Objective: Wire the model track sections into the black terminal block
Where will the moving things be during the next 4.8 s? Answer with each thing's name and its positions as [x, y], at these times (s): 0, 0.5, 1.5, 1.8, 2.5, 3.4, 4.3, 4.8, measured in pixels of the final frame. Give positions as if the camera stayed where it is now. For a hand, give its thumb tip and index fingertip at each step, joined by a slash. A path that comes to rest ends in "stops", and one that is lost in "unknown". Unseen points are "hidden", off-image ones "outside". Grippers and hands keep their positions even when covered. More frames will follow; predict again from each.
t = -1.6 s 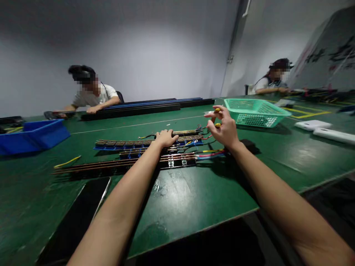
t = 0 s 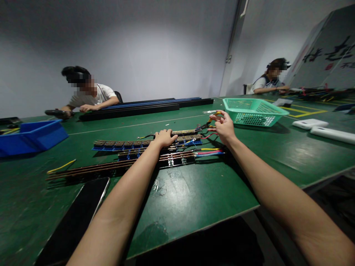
yellow-and-black needle-nose pliers: [211, 123] [213, 128] [214, 162] [214, 162] [222, 161] [200, 143] [195, 141] [183, 147]
black terminal block: [241, 144] [241, 144] [241, 144] [241, 144] [235, 150] [237, 143] stops
right hand: [215, 124]/[216, 111] [224, 136]/[226, 108] [217, 179]/[206, 164] [205, 182]/[200, 166] [238, 156]/[237, 170] [204, 136]/[198, 136] [199, 136]/[193, 136] [177, 165]/[179, 163]

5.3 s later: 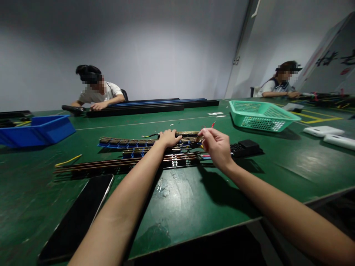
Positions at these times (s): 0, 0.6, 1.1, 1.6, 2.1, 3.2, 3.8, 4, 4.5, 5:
yellow-and-black needle-nose pliers: [200, 142] [224, 131] [214, 137] [220, 128] [214, 121] [226, 134] [235, 165] [237, 167] [216, 165] [208, 159]
black terminal block: [247, 148] [247, 148] [247, 148] [247, 148] [247, 148] [247, 148] [247, 148] [247, 148] [243, 141] [242, 146]
right hand: [202, 130]/[199, 137] [230, 115]/[230, 117] [213, 125]/[213, 134] [229, 110]/[222, 117] [217, 107]/[215, 111] [245, 115]/[237, 122] [265, 174]/[257, 173] [266, 175]/[259, 173] [202, 184]/[203, 189] [202, 181]/[204, 171]

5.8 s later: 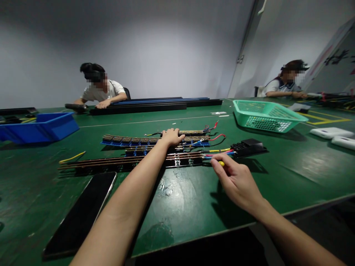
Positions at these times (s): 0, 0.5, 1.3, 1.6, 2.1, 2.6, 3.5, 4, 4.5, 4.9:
yellow-and-black needle-nose pliers: [221, 163] [221, 161] [231, 162] [230, 164] [231, 160] [236, 163] [200, 141] [191, 148] [226, 133] [213, 137]
black terminal block: [248, 147] [245, 136] [250, 147] [250, 147] [251, 146] [257, 150] [263, 152] stops
right hand: [213, 163]/[212, 166] [205, 178]/[208, 181] [229, 160]/[237, 174] [225, 168]/[235, 182] [227, 163]/[237, 176] [237, 164]/[244, 178] [201, 126]/[204, 136] [180, 163]/[189, 168] [231, 115]/[240, 123] [209, 130]/[218, 138]

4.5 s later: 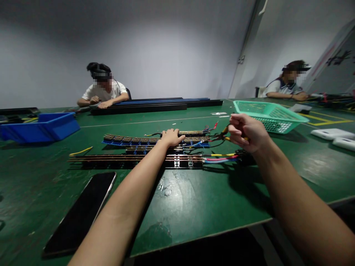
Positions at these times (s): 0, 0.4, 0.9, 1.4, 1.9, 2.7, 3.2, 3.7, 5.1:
yellow-and-black needle-nose pliers: [225, 134] [212, 138] [210, 139] [214, 131] [217, 122] [225, 128] [233, 134] [226, 165] [219, 173]
right hand: [230, 116]/[239, 123] [208, 130]/[217, 138] [210, 135]/[211, 141] [201, 146]/[211, 154] [220, 115]/[221, 117] [202, 132]/[209, 135] [239, 121]/[244, 136] [234, 164]/[238, 182] [211, 194]/[225, 206]

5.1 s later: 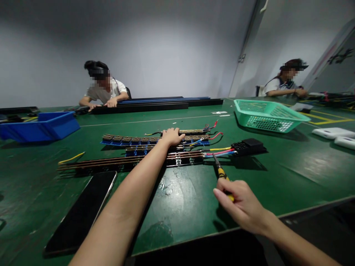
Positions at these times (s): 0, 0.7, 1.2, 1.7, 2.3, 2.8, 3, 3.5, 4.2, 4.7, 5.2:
yellow-and-black needle-nose pliers: [221, 173] [201, 142] [195, 151] [216, 137] [215, 138] [220, 136] [222, 136] [218, 121] [204, 136] [219, 123] [224, 136]
right hand: [213, 194]/[228, 206] [202, 132]/[212, 147] [190, 169]/[199, 175] [218, 128]/[226, 136] [211, 127]/[220, 136] [203, 141]/[214, 146] [224, 120]/[227, 127] [219, 110]/[221, 113] [202, 132]/[210, 136] [217, 116]/[216, 120] unknown

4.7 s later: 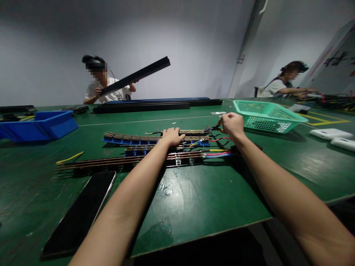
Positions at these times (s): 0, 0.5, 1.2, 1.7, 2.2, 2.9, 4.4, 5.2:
yellow-and-black needle-nose pliers: [219, 123] [224, 136] [236, 168] [224, 166] [233, 165] [220, 179] [229, 136] [229, 138]
black terminal block: [235, 150] [235, 150] [235, 150] [247, 138] [249, 143] [237, 149] stops

